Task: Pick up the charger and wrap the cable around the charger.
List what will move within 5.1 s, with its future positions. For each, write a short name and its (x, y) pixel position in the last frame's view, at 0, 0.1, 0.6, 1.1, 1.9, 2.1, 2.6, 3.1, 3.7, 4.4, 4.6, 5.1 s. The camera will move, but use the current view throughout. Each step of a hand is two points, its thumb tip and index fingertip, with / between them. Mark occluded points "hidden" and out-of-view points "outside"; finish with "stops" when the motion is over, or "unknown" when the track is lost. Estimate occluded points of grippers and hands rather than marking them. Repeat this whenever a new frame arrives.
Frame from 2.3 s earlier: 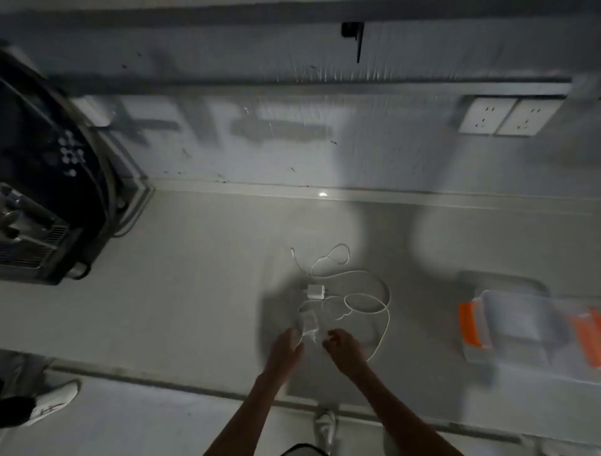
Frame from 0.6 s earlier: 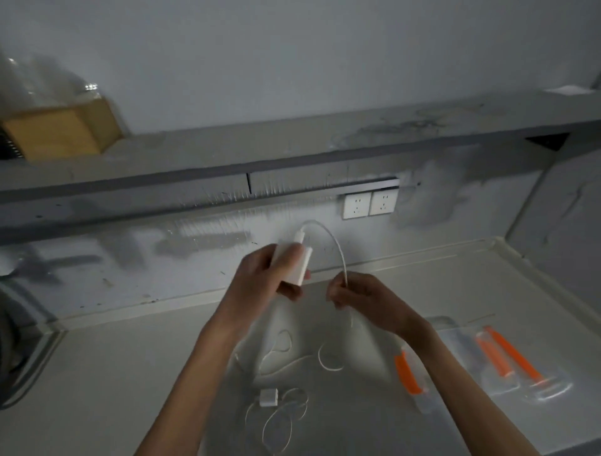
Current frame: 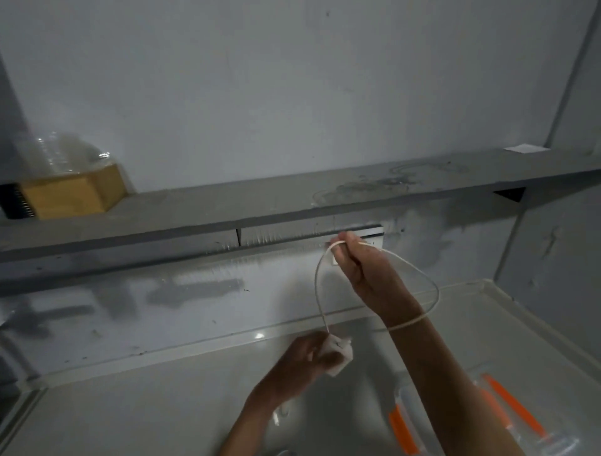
large white charger with cable: (336, 354) (328, 332) (313, 262) (340, 314) (463, 287) (485, 275) (498, 267) (488, 237) (478, 235) (496, 223) (445, 206) (503, 247)
left hand: (344, 359)/(343, 344) (339, 331)/(339, 329) (318, 251)/(322, 251) (345, 303)/(350, 305) (477, 267)/(470, 282) (504, 260)/(485, 280) (517, 261)/(510, 258) (516, 234)/(510, 225) (475, 238)/(468, 244) (526, 220)/(534, 207) (460, 207)/(455, 203) (507, 245)/(513, 235)
right hand: (346, 242)/(335, 252) (361, 246)/(352, 240) (358, 341)/(351, 351) (365, 282)/(355, 284) (482, 261)/(470, 244) (497, 263)/(491, 253) (507, 229)/(494, 226) (500, 204)/(487, 199) (562, 266)/(534, 272) (495, 223)/(506, 236) (491, 271)/(488, 283) (516, 204)/(514, 200)

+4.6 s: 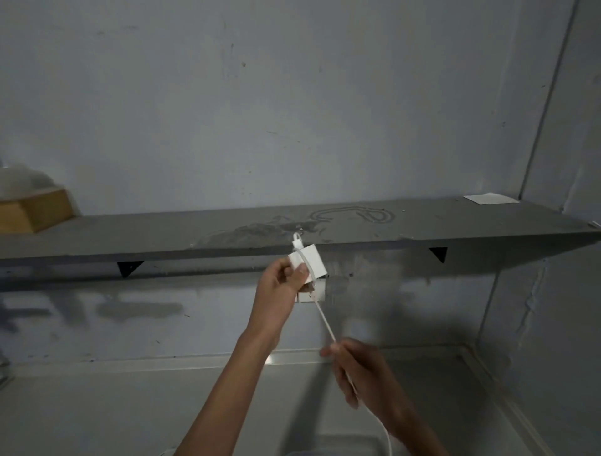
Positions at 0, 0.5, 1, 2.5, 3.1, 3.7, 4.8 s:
large white charger with cable: (308, 263) (346, 320) (316, 258) (324, 326) (319, 284) (303, 293) (337, 321)
left hand: (305, 269)/(308, 262) (337, 319)/(346, 309) (310, 263)/(316, 255) (318, 330)/(327, 319) (312, 288)/(322, 272) (295, 295)/(303, 287) (322, 324)/(339, 309)
right hand: (334, 346)/(323, 360) (350, 274)/(355, 268) (327, 326)/(319, 340) (350, 313)/(345, 315) (333, 310)/(331, 331) (345, 304)/(339, 268) (342, 311)/(332, 310)

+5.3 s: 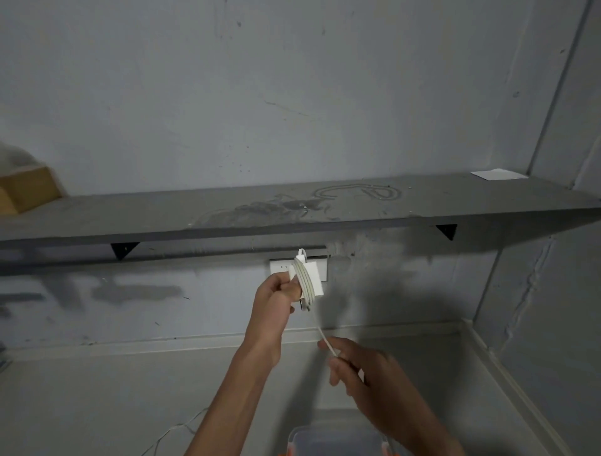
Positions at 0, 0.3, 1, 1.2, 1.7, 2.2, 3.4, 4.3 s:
large white charger with cable: (306, 280) (323, 300) (315, 271) (315, 267) (340, 281) (332, 303) (329, 286) (339, 275)
left hand: (296, 290)/(308, 284) (314, 304)/(322, 297) (313, 281)/(318, 262) (315, 274)/(318, 257) (343, 289)/(343, 271) (328, 313)/(336, 300) (326, 287)/(333, 283) (350, 284)/(337, 256)
right hand: (331, 358)/(316, 345) (358, 300)/(345, 294) (350, 270)/(346, 258) (359, 277)/(347, 270) (363, 289)/(352, 273) (322, 272)/(307, 263) (337, 247)/(338, 253) (338, 230)/(339, 229)

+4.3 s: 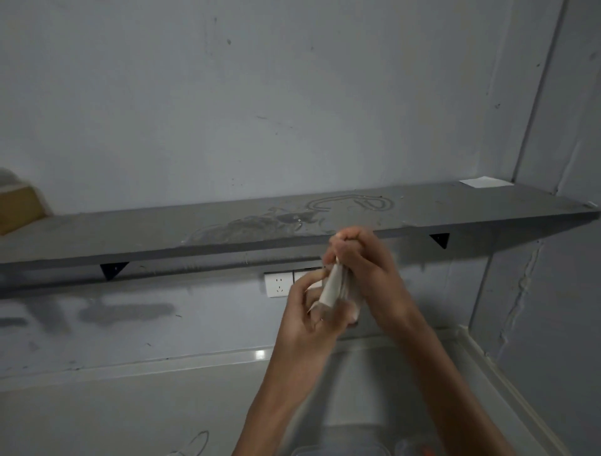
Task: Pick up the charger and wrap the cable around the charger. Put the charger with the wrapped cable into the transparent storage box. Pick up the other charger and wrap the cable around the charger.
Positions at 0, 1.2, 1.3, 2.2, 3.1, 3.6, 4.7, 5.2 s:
large white charger with cable: (338, 291) outside outside outside stops
small white charger with cable: hidden outside outside outside outside outside outside (193, 349)
left hand: (350, 300)/(335, 271) outside outside outside outside outside outside (199, 333)/(220, 333)
right hand: (335, 245)/(337, 243) outside outside outside outside outside outside/(163, 437) (279, 342)/(268, 307)

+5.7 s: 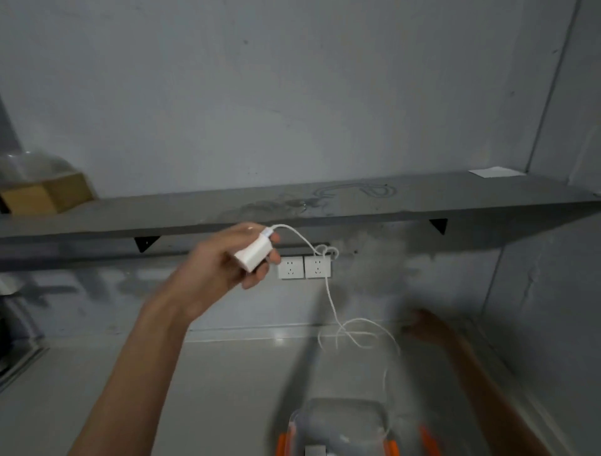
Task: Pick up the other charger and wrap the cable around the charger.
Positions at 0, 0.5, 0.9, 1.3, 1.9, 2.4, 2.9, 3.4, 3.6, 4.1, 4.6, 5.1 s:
small white charger with cable: (254, 252) (309, 243) (276, 206) (292, 225) (303, 242) (310, 269) (304, 224) (294, 235) (302, 264) (295, 254) (301, 256) (334, 282)
left hand: (259, 236)/(277, 240) (318, 233)/(333, 229) (275, 196)/(293, 194) (304, 204)/(319, 205) (296, 218)/(306, 216) (314, 262)/(323, 258) (298, 231)/(307, 217) (295, 235)/(301, 237) (310, 264)/(310, 261) (301, 251)/(310, 257) (309, 251)/(319, 259) (331, 277)/(343, 265)
right hand: (389, 311)/(401, 309) (329, 250)/(345, 226) (326, 287)/(318, 278) (345, 332)/(356, 284) (360, 284)/(370, 241) (348, 207)/(340, 227) (325, 216)/(318, 226) (308, 313)/(303, 320) (309, 296)/(318, 301) (308, 295)/(308, 297) (311, 285)/(308, 283) (335, 236)/(332, 241)

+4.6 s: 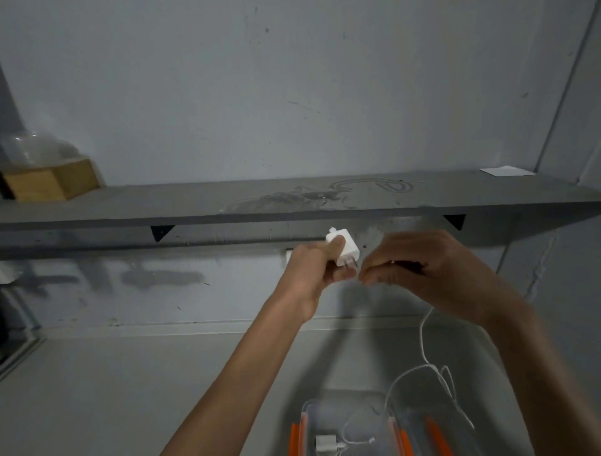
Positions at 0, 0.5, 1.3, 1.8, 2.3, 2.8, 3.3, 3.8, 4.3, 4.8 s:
small white charger with cable: (343, 246) (376, 273) (315, 222) (354, 277) (349, 227) (312, 224) (240, 192) (276, 194) (335, 222) (369, 276)
left hand: (343, 243)/(352, 252) (369, 268)/(380, 257) (315, 227)/(321, 226) (347, 280)/(359, 274) (341, 233)/(348, 225) (307, 228)/(313, 226) (235, 194)/(243, 189) (270, 203)/(279, 192) (328, 223)/(332, 215) (357, 273)/(375, 260)
right hand: (365, 274)/(358, 273) (382, 227)/(377, 232) (343, 305)/(331, 305) (371, 239)/(369, 240) (354, 255)/(345, 279) (329, 308)/(325, 311) (405, 319)/(394, 315) (410, 379)/(403, 341) (354, 293)/(338, 299) (387, 225)/(389, 225)

